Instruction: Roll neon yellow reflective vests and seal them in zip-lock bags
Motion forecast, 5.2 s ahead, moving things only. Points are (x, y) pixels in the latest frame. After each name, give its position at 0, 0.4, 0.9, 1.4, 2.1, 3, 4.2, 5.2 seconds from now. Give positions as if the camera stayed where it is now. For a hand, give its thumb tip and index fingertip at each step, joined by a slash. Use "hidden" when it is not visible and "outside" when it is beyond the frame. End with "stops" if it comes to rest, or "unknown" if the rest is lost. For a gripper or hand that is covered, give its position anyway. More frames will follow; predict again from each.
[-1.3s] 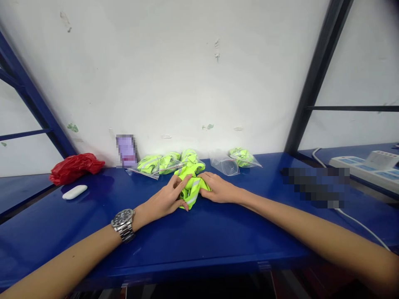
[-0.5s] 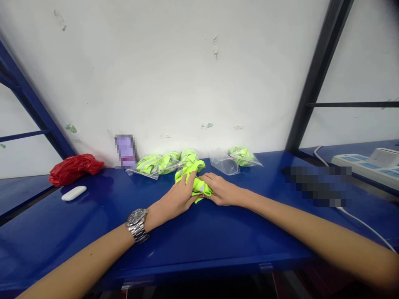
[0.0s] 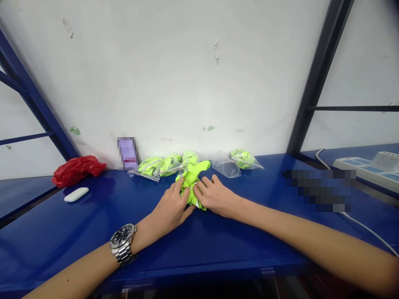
neon yellow reflective vest: (193, 184) (196, 191) (198, 195) (201, 201) (195, 199) (199, 197) (206, 196) (196, 195)
left hand: (193, 204)/(191, 193) (197, 210)/(197, 200) (198, 202)/(191, 200) (201, 197)/(197, 199) (197, 191)/(196, 188) (201, 217)/(206, 188) (201, 200)/(203, 179) (193, 211)/(196, 181)
right hand: (204, 194)/(197, 191) (202, 208)/(198, 197) (198, 209)/(203, 198) (202, 200)/(203, 198) (198, 217)/(197, 186) (200, 206)/(205, 200) (199, 176)/(204, 183) (198, 210)/(197, 186)

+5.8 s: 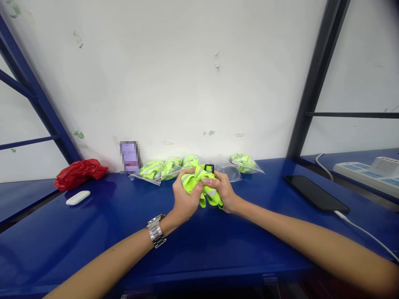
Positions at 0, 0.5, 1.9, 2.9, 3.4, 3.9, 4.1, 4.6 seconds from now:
neon yellow reflective vest: (202, 183) (205, 181) (206, 183) (210, 182) (219, 171) (240, 153) (241, 153) (232, 166)
clear zip-lock bag: (229, 171) (229, 171) (229, 171) (229, 171) (231, 173) (232, 175) (221, 191) (195, 191)
left hand: (202, 181)/(196, 171) (200, 185)/(202, 166) (214, 176)/(214, 174) (211, 179)/(212, 174) unknown
right hand: (204, 180)/(203, 179) (206, 176)/(204, 167) (201, 200)/(206, 172) (213, 181)/(211, 173) (220, 170)/(220, 163) (239, 148)/(240, 145) (239, 148)/(240, 144) (228, 161)/(232, 156)

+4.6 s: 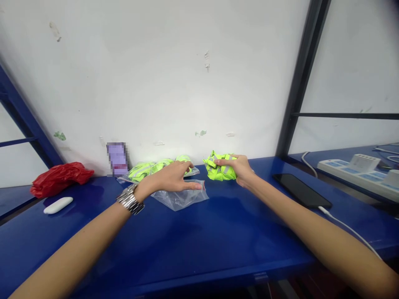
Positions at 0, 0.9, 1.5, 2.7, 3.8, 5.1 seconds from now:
neon yellow reflective vest: (220, 167) (212, 183) (207, 188) (200, 192) (196, 196) (173, 190)
clear zip-lock bag: (181, 195) (174, 184) (177, 183) (166, 187) (165, 189) (171, 191)
left hand: (198, 188)/(196, 174) (191, 194)/(192, 170) (191, 196)/(194, 174) (188, 202)/(193, 180) (193, 203)/(200, 182) (207, 207)/(216, 184)
right hand: (215, 163)/(220, 158) (206, 183)/(206, 177) (201, 189)/(203, 180) (195, 187)/(195, 181) (188, 198)/(185, 180) (191, 201)/(191, 196)

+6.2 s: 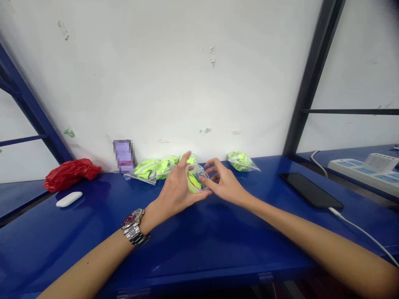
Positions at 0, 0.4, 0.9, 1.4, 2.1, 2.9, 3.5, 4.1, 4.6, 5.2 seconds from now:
neon yellow reflective vest: (193, 180) (191, 187) (190, 194) (194, 185) (194, 189) (195, 188) (196, 188) stops
clear zip-lock bag: (195, 179) (191, 185) (191, 190) (194, 183) (194, 186) (194, 186) stops
left hand: (209, 191)/(191, 153) (199, 178)/(194, 158) (181, 172)/(180, 173) (179, 171)/(182, 169) (178, 165)/(176, 164) (175, 164)/(179, 155) (177, 166)/(181, 159) (177, 165)/(180, 167) (182, 169)/(184, 170) (184, 169)/(183, 173)
right hand: (201, 179)/(203, 169) (207, 177)/(207, 177) (210, 176)/(204, 170) (212, 162)/(211, 164) (215, 166)/(217, 166) (217, 162)/(214, 156) (217, 165)/(215, 159) (215, 163)/(216, 165) (212, 168)/(213, 169) (210, 168)/(211, 170)

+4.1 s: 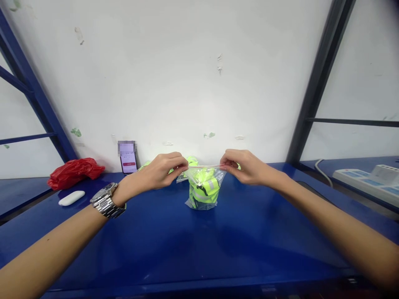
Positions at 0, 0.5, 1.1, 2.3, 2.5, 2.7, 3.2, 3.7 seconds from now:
left hand: (186, 169)/(188, 171) (191, 172)/(191, 174) (192, 172)/(191, 177) (198, 176)/(196, 179) (201, 177)/(199, 178) (202, 175)/(201, 179) (206, 177)/(200, 179) (200, 174)/(195, 176)
right hand: (223, 168)/(224, 170) (220, 173)/(221, 173) (217, 173)/(219, 175) (212, 175)/(213, 178) (212, 176)/(214, 178) (211, 176)/(212, 178) (210, 175)/(212, 178) (213, 173)/(212, 174)

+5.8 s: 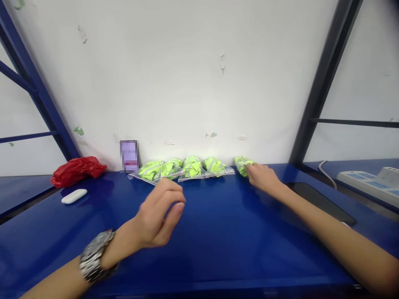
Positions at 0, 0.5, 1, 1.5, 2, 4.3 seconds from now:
neon yellow reflective vest: (243, 166) (204, 178) (197, 184) (198, 185) (197, 188) (195, 201)
clear zip-lock bag: (244, 167) (204, 180) (197, 189) (199, 188) (205, 195) (161, 153)
left hand: (166, 227)/(173, 220) (198, 199)/(196, 205) (200, 204)/(196, 209) (185, 195)/(185, 205) (194, 209)/(199, 209) (136, 156)/(141, 161)
right hand: (250, 171)/(249, 173) (211, 188)/(217, 196) (203, 202)/(207, 215) (219, 185)/(222, 191) (216, 182)/(211, 180) (214, 188)/(218, 195)

